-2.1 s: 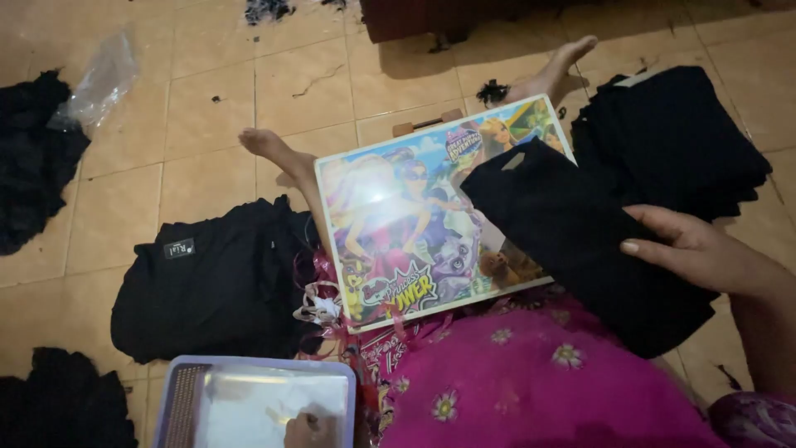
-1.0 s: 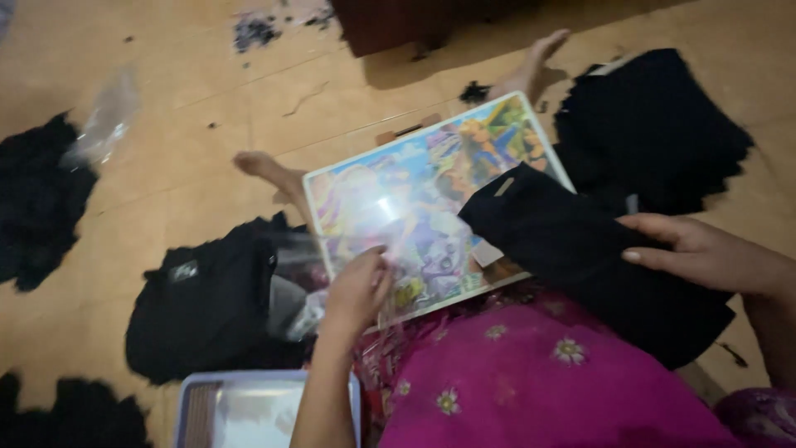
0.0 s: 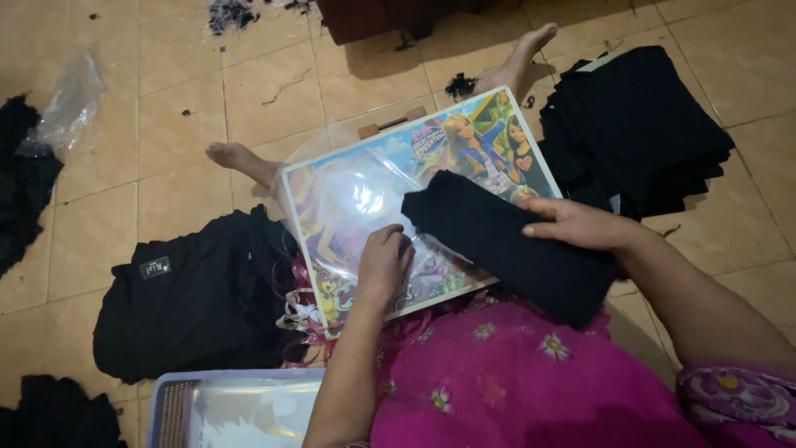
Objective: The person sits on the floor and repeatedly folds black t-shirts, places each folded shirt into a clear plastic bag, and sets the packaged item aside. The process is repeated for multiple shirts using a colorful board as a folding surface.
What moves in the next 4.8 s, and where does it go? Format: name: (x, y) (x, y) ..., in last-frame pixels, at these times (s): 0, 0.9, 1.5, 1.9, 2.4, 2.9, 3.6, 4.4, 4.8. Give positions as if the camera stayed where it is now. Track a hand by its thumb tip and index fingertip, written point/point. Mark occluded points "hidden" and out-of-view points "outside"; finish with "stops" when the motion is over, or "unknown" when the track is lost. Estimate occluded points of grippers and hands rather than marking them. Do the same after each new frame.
folded black t-shirt: (512, 246) (485, 260) (469, 238) (460, 226) (435, 242) (430, 245) (428, 245) (429, 253) (426, 255)
clear plastic bag: (354, 212) (356, 214) (384, 196) (385, 195) (385, 185) (398, 193) (391, 185) (399, 196) (423, 250)
left hand: (413, 249)/(409, 242) (410, 225)/(406, 230) (417, 265)/(427, 262) (406, 271)/(408, 275) (385, 279)/(389, 281) (401, 283)/(395, 267) (404, 283)/(399, 275) (376, 290)/(388, 288) (408, 337)/(414, 330)
right hand: (531, 229)/(513, 210) (490, 240)/(473, 222) (484, 223)/(481, 215) (470, 220)/(470, 196) (467, 222)/(463, 197) (457, 257)/(452, 245) (429, 272)/(421, 240) (489, 234)/(486, 240) (508, 290)/(509, 294)

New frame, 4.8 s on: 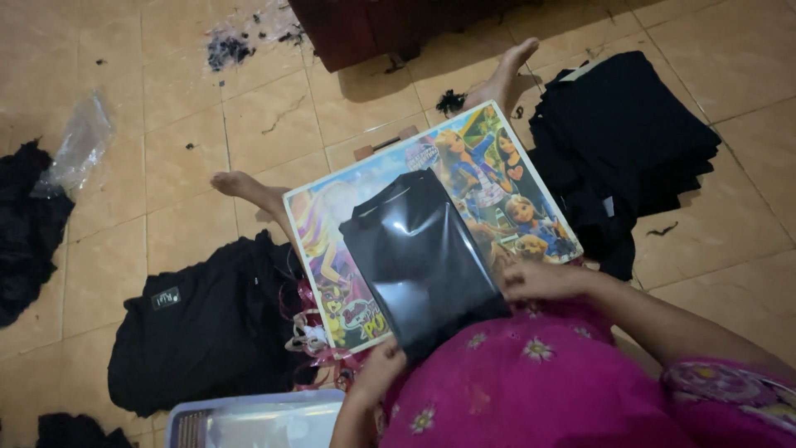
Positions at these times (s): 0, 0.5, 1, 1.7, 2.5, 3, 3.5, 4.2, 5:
folded black t-shirt: (420, 264) (401, 210) (401, 199) (390, 187) (407, 194) (407, 215) stops
clear plastic bag: (418, 259) (405, 224) (406, 210) (395, 195) (410, 201) (410, 221) stops
left hand: (409, 347)/(415, 339) (385, 308)/(386, 314) (399, 312)/(409, 286) (410, 293)/(417, 270) (411, 299)/(414, 283) (404, 340)/(412, 317) (392, 320)/(401, 315) (390, 308)/(399, 307) (395, 292)/(390, 284)
right hand: (502, 292)/(504, 296) (482, 248)/(485, 254) (452, 262)/(448, 258) (445, 291)/(440, 288) (637, 339)/(635, 336) (515, 283)/(487, 271) (499, 279)/(489, 271) (491, 253)/(487, 254) (487, 243)/(489, 221)

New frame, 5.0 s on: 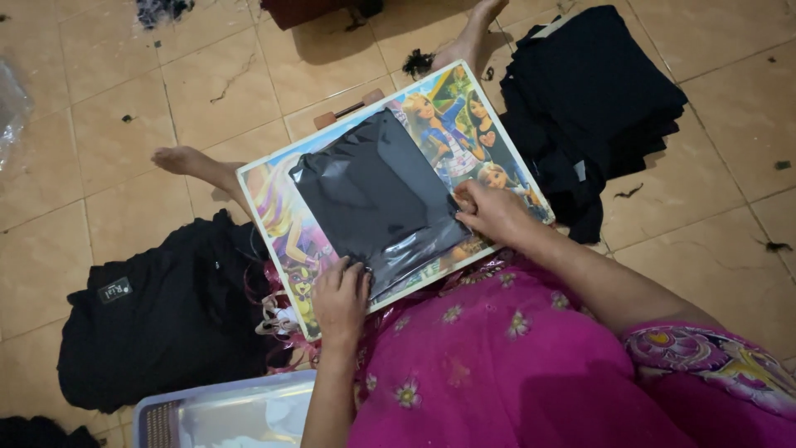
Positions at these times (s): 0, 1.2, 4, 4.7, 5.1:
folded black t-shirt: (376, 195) (349, 235) (232, 66) stops
clear plastic bag: (376, 199) (349, 235) (232, 66) stops
clear plastic bag: hidden hidden (270, 242) (343, 192) (348, 189)
crumpled black cloth with label: (572, 187) (572, 187) (572, 187) (617, 260) (615, 212)
left hand: (365, 272)/(359, 264) (338, 294)/(338, 281) (350, 270)/(355, 239) (397, 249)/(392, 238) (398, 246)/(391, 235)
right hand: (459, 216)/(460, 193) (461, 246)/(454, 252) (586, 168)/(608, 163) (638, 294)/(633, 288) (554, 201)/(549, 191)

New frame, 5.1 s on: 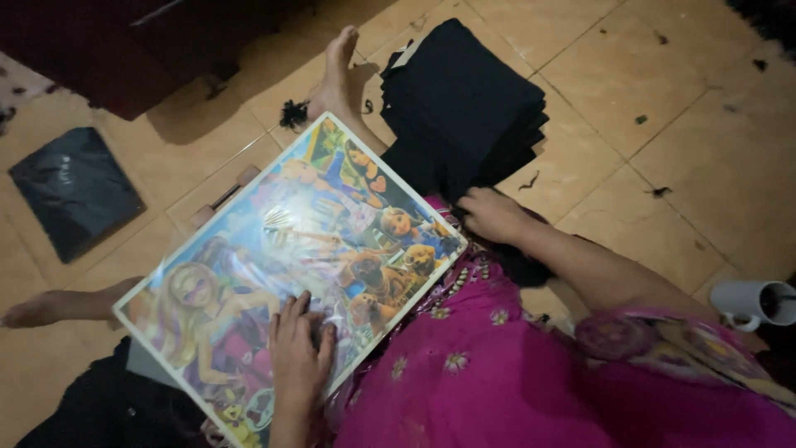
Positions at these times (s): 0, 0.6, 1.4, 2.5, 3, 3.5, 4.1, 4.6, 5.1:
clear plastic bag: (255, 289) (254, 283) (253, 280) (254, 282) (270, 275) (263, 275) (260, 278) (247, 299) (239, 316)
folded black t-shirt with tan insert: (468, 91) (468, 91) (468, 91) (497, 162) (494, 168) (501, 165) (512, 152) (432, 180) (334, 294)
crumpled black cloth with label: (516, 249) (565, 291) stops
stack of folded black t-shirts: (464, 105) (464, 105) (459, 108) (483, 173) (428, 265) stops
left hand: (329, 329)/(320, 318) (328, 325)/(319, 313) (328, 325)/(318, 314) (329, 323)/(321, 313) (337, 335)/(327, 317) (330, 338)/(318, 317) (330, 335)/(316, 313) (324, 352)/(313, 323) (316, 361)/(284, 346)
right hand: (469, 220)/(463, 210) (498, 193)/(504, 191) (485, 191)/(486, 192) (501, 259)/(499, 265) (545, 161)/(552, 148) (543, 153)/(556, 149) (560, 148)/(554, 139) (490, 168)/(498, 141) (364, 271)/(353, 250)

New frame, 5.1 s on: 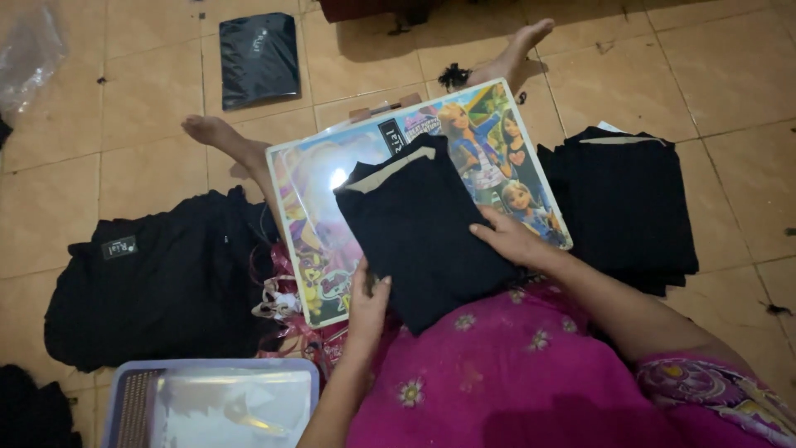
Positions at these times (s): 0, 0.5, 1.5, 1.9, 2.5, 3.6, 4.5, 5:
clear plastic bag: (354, 205) (354, 205) (354, 206) (352, 203) (343, 207) (356, 219) (381, 189) (390, 162)
folded black t-shirt with tan insert: (425, 236) (438, 223) (543, 245) (520, 241) (490, 257) (469, 258) (439, 218) (432, 232)
left hand: (390, 279)/(368, 254) (444, 265)/(433, 225) (402, 251)/(401, 249) (404, 248)/(402, 249) (391, 243)/(394, 241) (419, 236)/(416, 234) (390, 262)/(392, 267) (371, 270)/(376, 270)
right hand: (469, 227)/(464, 207) (452, 228)/(449, 200) (599, 250)/(567, 231) (543, 234)/(518, 211) (525, 247)/(497, 229) (482, 246)/(464, 230) (458, 216)/(451, 197) (462, 214)/(459, 190)

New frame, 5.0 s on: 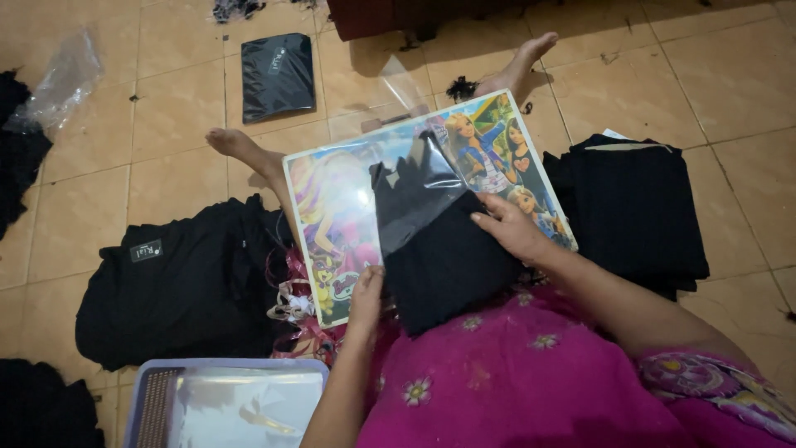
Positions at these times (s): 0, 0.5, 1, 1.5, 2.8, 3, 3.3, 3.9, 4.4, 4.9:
clear plastic bag: (400, 168) (404, 166) (398, 163) (397, 168) (427, 200) (426, 202) (428, 198) (442, 199) (400, 203) (396, 227)
folded black t-shirt with tan insert: (442, 236) (443, 237) (430, 234) (436, 239) (444, 248) (443, 250) (447, 246) (457, 242) (443, 236) (459, 244)
left hand: (382, 272)/(387, 273) (411, 271)/(397, 255) (413, 277)/(396, 257) (401, 275)/(396, 260) (408, 289)/(405, 285) (404, 289)/(402, 286) (397, 281)/(402, 281) (410, 282)/(410, 274) (442, 284)/(441, 275) (391, 273)/(402, 282)
right hand: (470, 218)/(468, 195) (434, 244)/(424, 227) (416, 260)/(407, 243) (476, 208)/(473, 191) (497, 235)/(496, 238) (500, 241)/(497, 242) (489, 242)/(486, 239) (502, 244)/(501, 245) (497, 246)/(501, 237) (505, 240)/(516, 220)

